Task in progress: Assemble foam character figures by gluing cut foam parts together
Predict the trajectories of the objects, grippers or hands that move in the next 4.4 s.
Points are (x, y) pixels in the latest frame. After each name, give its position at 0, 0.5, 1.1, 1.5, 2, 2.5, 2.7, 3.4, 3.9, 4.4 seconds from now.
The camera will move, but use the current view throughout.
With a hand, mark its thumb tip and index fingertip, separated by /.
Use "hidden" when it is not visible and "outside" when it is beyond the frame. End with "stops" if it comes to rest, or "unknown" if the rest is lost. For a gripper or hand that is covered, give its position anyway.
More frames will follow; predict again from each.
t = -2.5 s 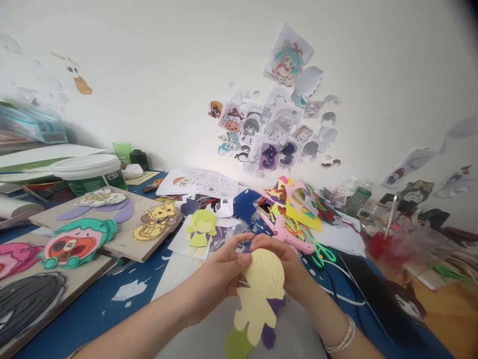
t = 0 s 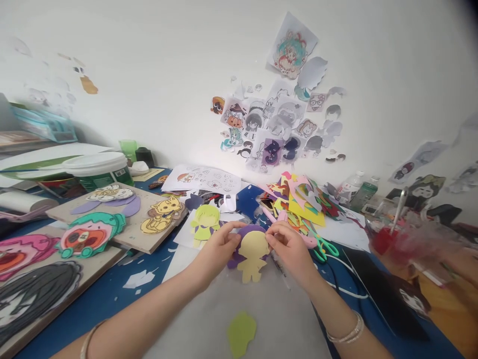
pale yellow foam doll body: (252, 255) (255, 256) (251, 252) (252, 254) (252, 256) (253, 270) (257, 270) (256, 252) (256, 249) (255, 253)
purple foam back hair piece: (243, 244) (245, 244) (244, 240) (244, 241) (246, 240) (247, 255) (250, 255) (248, 235) (249, 232) (250, 237)
left hand: (245, 232)/(249, 228) (250, 233)/(250, 230) (242, 229)/(244, 226) (242, 231)/(246, 227) (251, 243)/(252, 231) (255, 244)/(253, 246) (259, 247)/(256, 251) (256, 239)/(255, 241) (255, 248)/(252, 249) (253, 254)/(253, 252)
right hand: (265, 233)/(266, 240) (268, 232)/(268, 239) (264, 236)/(260, 226) (260, 241)/(259, 226) (260, 240)/(258, 231) (258, 245)/(260, 247) (262, 241)/(264, 246) (265, 246)/(263, 246) (265, 240)/(269, 249) (267, 237)/(280, 252)

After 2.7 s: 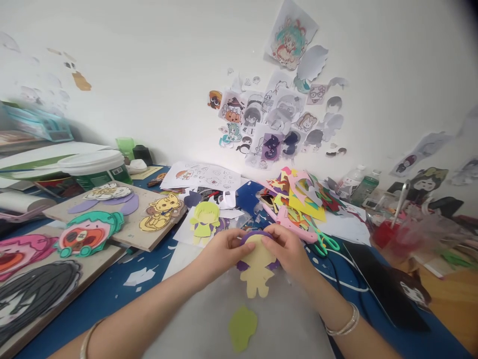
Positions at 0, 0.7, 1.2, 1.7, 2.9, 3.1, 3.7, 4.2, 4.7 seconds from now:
pale yellow foam doll body: (257, 266) (255, 248) (256, 245) (255, 249) (249, 244) (250, 245) (251, 244) (222, 206) (233, 225)
purple foam back hair piece: (249, 251) (247, 231) (248, 228) (249, 233) (246, 232) (248, 234) (247, 237) (215, 199) (232, 211)
left hand: (259, 243)/(256, 247) (255, 236)/(255, 237) (255, 244)/(252, 245) (253, 250)/(253, 248) (244, 249)/(244, 237) (246, 250)/(245, 238) (241, 234)/(240, 243) (213, 200)/(214, 205) (229, 210)/(230, 218)
right hand: (261, 237)/(263, 242) (264, 242)/(263, 242) (265, 236)/(269, 245) (267, 233)/(280, 248) (262, 250)/(257, 246) (264, 247)/(261, 245) (264, 243)/(263, 241) (256, 257)/(252, 246) (272, 235)/(269, 238)

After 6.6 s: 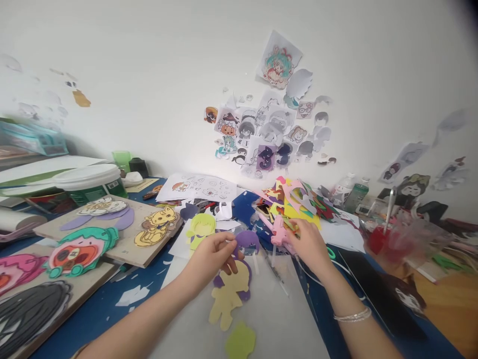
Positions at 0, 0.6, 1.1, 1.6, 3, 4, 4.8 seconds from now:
purple foam bangs piece: (247, 241) (243, 232) (250, 240) (250, 240) (256, 240) (240, 245) (239, 237)
pink hot glue gun: (281, 232) (282, 232) (289, 225) (289, 238) (284, 241) (289, 245) (282, 248)
left hand: (242, 239)/(240, 248) (234, 240)/(233, 240) (232, 254)/(238, 250) (245, 236)/(237, 243) (242, 239)/(239, 246) (240, 234)/(253, 236) (230, 227)/(247, 238)
right hand: (289, 228)/(288, 224) (286, 237)/(286, 229) (292, 233)/(289, 225) (272, 241)/(269, 239) (273, 240)/(274, 239) (269, 248)/(269, 251) (275, 250)/(274, 261)

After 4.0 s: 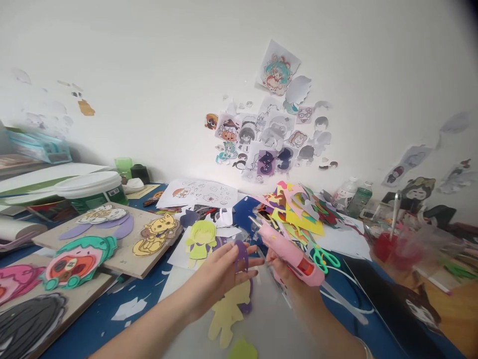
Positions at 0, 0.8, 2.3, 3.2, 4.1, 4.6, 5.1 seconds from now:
purple foam bangs piece: (241, 254) (239, 246) (233, 237) (237, 242) (256, 279) (258, 287) (257, 285)
pink hot glue gun: (291, 254) (284, 258) (287, 255) (290, 237) (274, 235) stops
left hand: (240, 243)/(254, 245) (230, 236)/(248, 247) (225, 230)/(235, 237) (228, 231)/(243, 243) (244, 248)/(268, 289) (249, 255)/(268, 305) (247, 250)/(259, 292)
right hand: (271, 258)/(270, 260) (277, 260)/(277, 272) (276, 252)/(285, 268) (281, 239)/(289, 245) (268, 262)/(264, 265) (265, 267)/(260, 269) (270, 270)/(268, 275)

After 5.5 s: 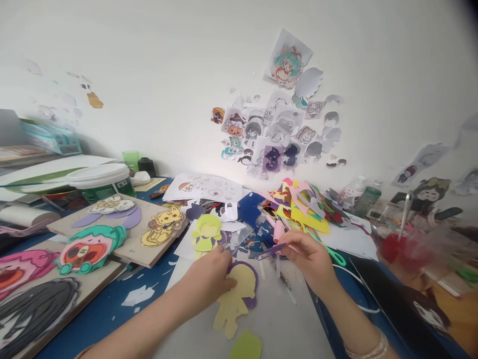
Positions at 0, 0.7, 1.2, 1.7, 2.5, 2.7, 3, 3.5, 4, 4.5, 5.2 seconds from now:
pale yellow foam doll body: (235, 297) (237, 305) (243, 283) (250, 284) (252, 286) (252, 286) (251, 282) (253, 283) (253, 286) (256, 288) (255, 290)
purple foam back hair piece: (246, 283) (251, 289) (249, 275) (238, 273) (240, 276) (240, 276) (239, 272) (240, 274) (242, 276) (243, 278) (242, 281)
purple foam bangs piece: (272, 250) (267, 242) (263, 253) (254, 260) (254, 254) (255, 254) (253, 250) (255, 253) (254, 256) stops
left hand: (237, 278)/(233, 271) (242, 292)/(239, 269) (246, 265)/(248, 258) (249, 247)/(248, 251) (255, 252)/(250, 251) (253, 250)/(249, 250) (250, 247)/(247, 247) (253, 254)/(252, 255) (253, 257)/(251, 260) (252, 264)/(254, 261) (243, 269)/(250, 262)
right hand: (283, 246)/(281, 247) (282, 243)/(281, 244) (278, 248)/(276, 249) (267, 254)/(264, 255) (269, 249)/(264, 251) (270, 248)/(264, 247) (266, 256)/(263, 240) (266, 256)/(262, 250) (266, 258)/(263, 256) (267, 257)/(263, 249) (267, 269)/(260, 241)

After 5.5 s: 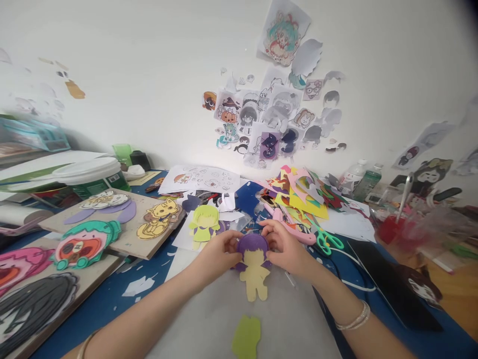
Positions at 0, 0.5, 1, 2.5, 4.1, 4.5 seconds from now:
pale yellow foam doll body: (255, 274) (254, 275) (256, 279) (286, 242) (262, 300) (262, 300)
purple foam back hair piece: (241, 266) (242, 268) (243, 270) (287, 233) (248, 291) (248, 291)
purple foam bangs piece: (253, 244) (253, 246) (255, 249) (289, 218) (257, 271) (257, 271)
left hand: (242, 257)/(247, 243) (241, 261)/(247, 244) (248, 249)/(248, 252) (237, 231)/(227, 249) (215, 209)/(262, 220) (231, 217)/(270, 239)
right hand: (264, 253)/(259, 227) (266, 258)/(256, 228) (265, 251)/(259, 229) (299, 214)/(299, 202) (258, 255)/(250, 224) (258, 261)/(248, 236)

